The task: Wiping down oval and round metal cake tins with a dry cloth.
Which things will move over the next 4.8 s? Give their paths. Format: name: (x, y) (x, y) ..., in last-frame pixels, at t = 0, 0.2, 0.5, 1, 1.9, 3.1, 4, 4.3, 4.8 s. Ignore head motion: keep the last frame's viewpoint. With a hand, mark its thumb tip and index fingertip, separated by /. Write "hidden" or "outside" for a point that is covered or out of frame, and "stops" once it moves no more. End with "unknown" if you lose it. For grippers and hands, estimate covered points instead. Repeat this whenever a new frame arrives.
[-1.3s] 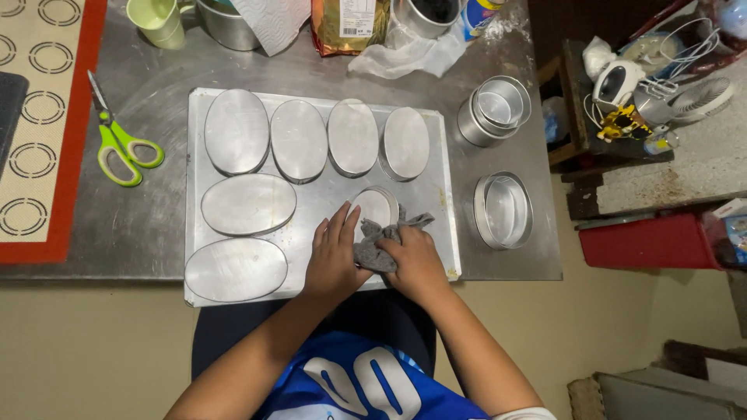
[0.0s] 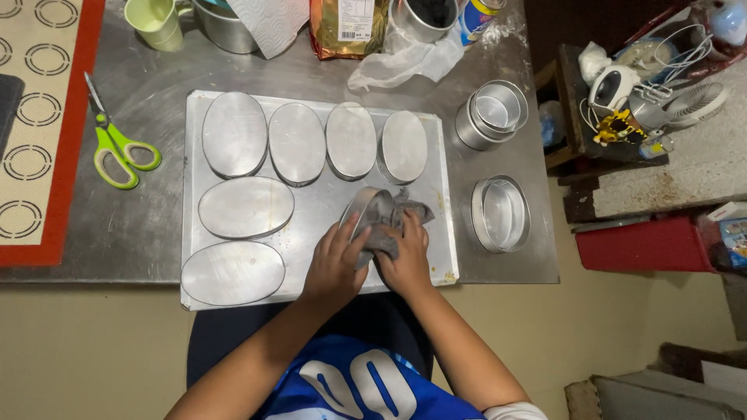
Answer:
oval metal cake tin: (366, 222) (367, 222) (368, 230) (365, 236) (370, 246) stops
gray cloth: (390, 225) (388, 232) (387, 235) (401, 235) (395, 226) (392, 259) (398, 255) (398, 254) (391, 257)
left hand: (365, 266)/(365, 230) (364, 265)/(360, 228) (379, 272)/(356, 231) (382, 282)/(347, 217) (384, 289)/(373, 236) (375, 283)/(376, 239) (374, 289)/(379, 238) (374, 278)/(374, 236) (377, 281)/(363, 230)
right hand: (377, 251)/(381, 225) (374, 257)/(373, 239) (373, 257)/(378, 241) (393, 247)/(394, 236) (384, 236)/(384, 227) (374, 280)/(383, 251) (386, 259)/(375, 255) (387, 260)/(375, 251) (387, 273)/(378, 247)

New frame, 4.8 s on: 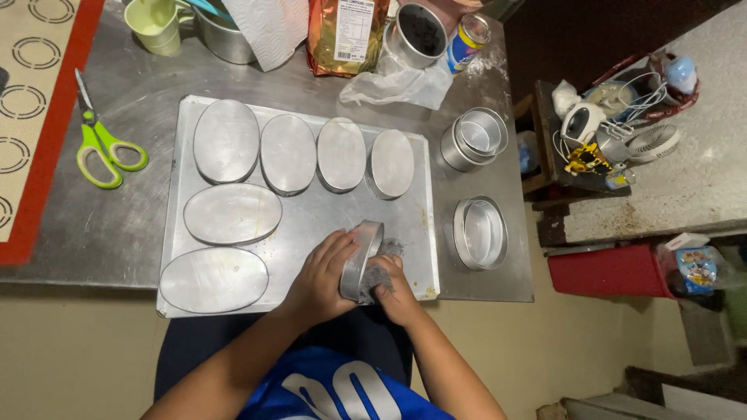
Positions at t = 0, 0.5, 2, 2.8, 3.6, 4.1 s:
oval metal cake tin: (363, 261) (352, 272) (356, 268) (354, 259) (343, 257) (350, 261)
gray cloth: (378, 273) (373, 275) (377, 267) (400, 254) (358, 272) (360, 284)
left hand: (364, 296)/(354, 244) (365, 306)/(347, 244) (375, 311)/(349, 230) (365, 296)/(361, 250) (346, 280)/(354, 245) (353, 286)/(347, 225)
right hand: (374, 288)/(365, 263) (376, 285)/(366, 255) (359, 275)/(378, 241) (418, 251)/(406, 241) (348, 308)/(362, 259) (336, 310)/(340, 297)

